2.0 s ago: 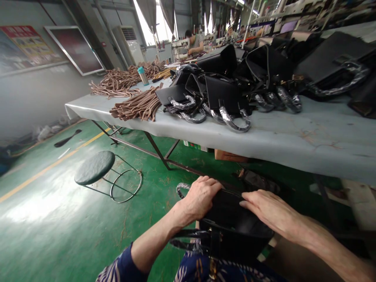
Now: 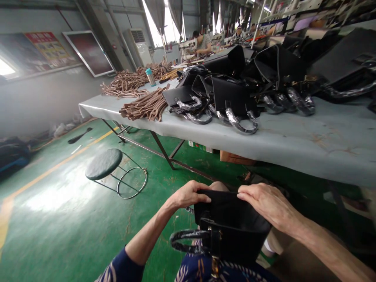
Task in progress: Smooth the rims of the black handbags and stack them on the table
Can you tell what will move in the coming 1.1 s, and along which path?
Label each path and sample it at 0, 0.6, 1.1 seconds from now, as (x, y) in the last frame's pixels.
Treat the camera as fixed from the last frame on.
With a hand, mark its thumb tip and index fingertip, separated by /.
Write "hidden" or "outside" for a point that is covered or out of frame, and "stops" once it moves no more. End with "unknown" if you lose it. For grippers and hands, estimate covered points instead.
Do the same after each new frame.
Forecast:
left hand: (209, 202)/(214, 198) (213, 194)/(213, 203) (219, 199)/(212, 209)
right hand: (239, 192)/(246, 204) (216, 195)/(217, 201) (240, 198)/(247, 208)

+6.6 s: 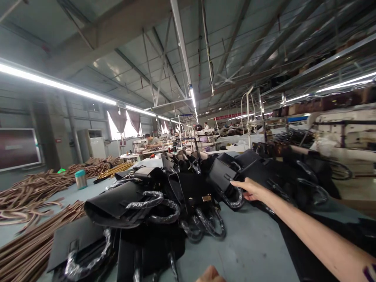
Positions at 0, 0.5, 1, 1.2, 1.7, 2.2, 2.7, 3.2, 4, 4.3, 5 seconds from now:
black handbag with wrapped handles: (223, 177) (221, 169) (255, 210) (236, 249) outside outside hidden hidden hidden hidden hidden
right hand: (233, 181)/(237, 183) (232, 167)/(231, 169) (285, 233)/(287, 235) outside outside outside/(225, 229) unknown

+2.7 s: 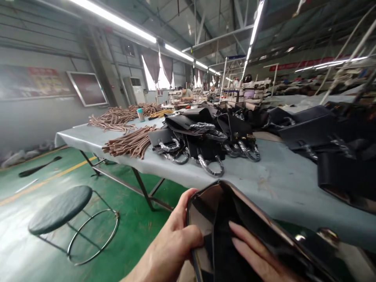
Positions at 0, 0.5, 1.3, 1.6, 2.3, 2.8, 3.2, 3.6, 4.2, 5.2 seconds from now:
black handbag with wrapped handles: (241, 239) (202, 277) (201, 262) (202, 258) (210, 253) (209, 251) (207, 251) stops
left hand: (199, 241)/(200, 191) (184, 279)/(176, 235) outside/(200, 278) (192, 260)/(205, 258) (196, 251)/(193, 252) (200, 243)/(195, 242) (200, 230)/(199, 229) (199, 223)/(197, 229) (199, 223)/(196, 227) (197, 219)/(196, 222)

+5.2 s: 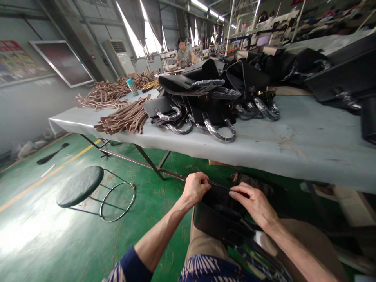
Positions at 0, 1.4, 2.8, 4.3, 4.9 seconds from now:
black handbag with wrapped handles: (220, 215) (218, 251) (221, 254) (225, 239) (224, 238)
left hand: (208, 187)/(207, 190) (205, 216)/(199, 216) (207, 214)/(203, 215) (201, 209)/(205, 206) (208, 208)/(211, 209)
right hand: (230, 193)/(229, 195) (221, 208)/(238, 220) (209, 211)/(210, 220) (216, 201)/(229, 209) (211, 203)/(215, 208)

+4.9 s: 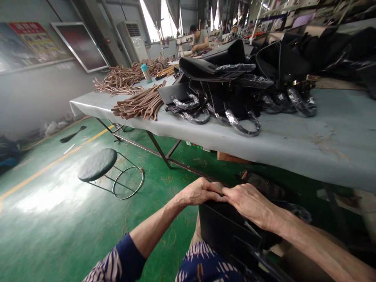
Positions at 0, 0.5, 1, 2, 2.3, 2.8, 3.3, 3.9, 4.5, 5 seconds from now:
black handbag with wrapped handles: (238, 231) (262, 218) (264, 217) (219, 229) (218, 226) (220, 226) (212, 225) (212, 225) (209, 225) (207, 222)
left hand: (223, 200)/(224, 201) (230, 185)/(216, 167) (237, 202)/(222, 168) (215, 196)/(213, 197) (210, 190)/(211, 193) (212, 187)/(210, 189) (212, 187)/(211, 189) (215, 190)/(214, 183) (216, 189)/(216, 184) (205, 207)/(199, 197)
right hand: (226, 196)/(228, 201) (243, 174)/(243, 176) (264, 176)/(259, 180) (234, 192)/(235, 196) (234, 193)/(234, 196) (235, 191)/(235, 194) (225, 190)/(225, 190) (225, 188)/(225, 192) (220, 189)/(222, 194) (215, 186)/(221, 194)

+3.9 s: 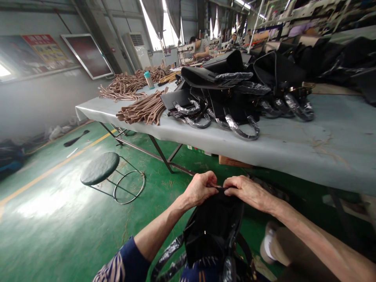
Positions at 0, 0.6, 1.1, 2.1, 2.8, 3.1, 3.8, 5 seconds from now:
black handbag with wrapped handles: (214, 229) (211, 228) (209, 225) (208, 226) (207, 225) (204, 224) (202, 223) (205, 225)
left hand: (217, 193)/(215, 186) (217, 192)/(218, 187) (207, 210)/(201, 200) (213, 194)/(211, 198) (185, 220)/(186, 206) (180, 219)/(183, 207) (178, 202)/(182, 205) (196, 203)/(199, 201)
right hand: (227, 192)/(227, 195) (221, 193)/(224, 198) (217, 190)/(223, 198) (216, 195)/(216, 195) (212, 190)/(220, 199) (210, 192)/(218, 199) (208, 192)/(216, 200) (209, 197)/(211, 204)

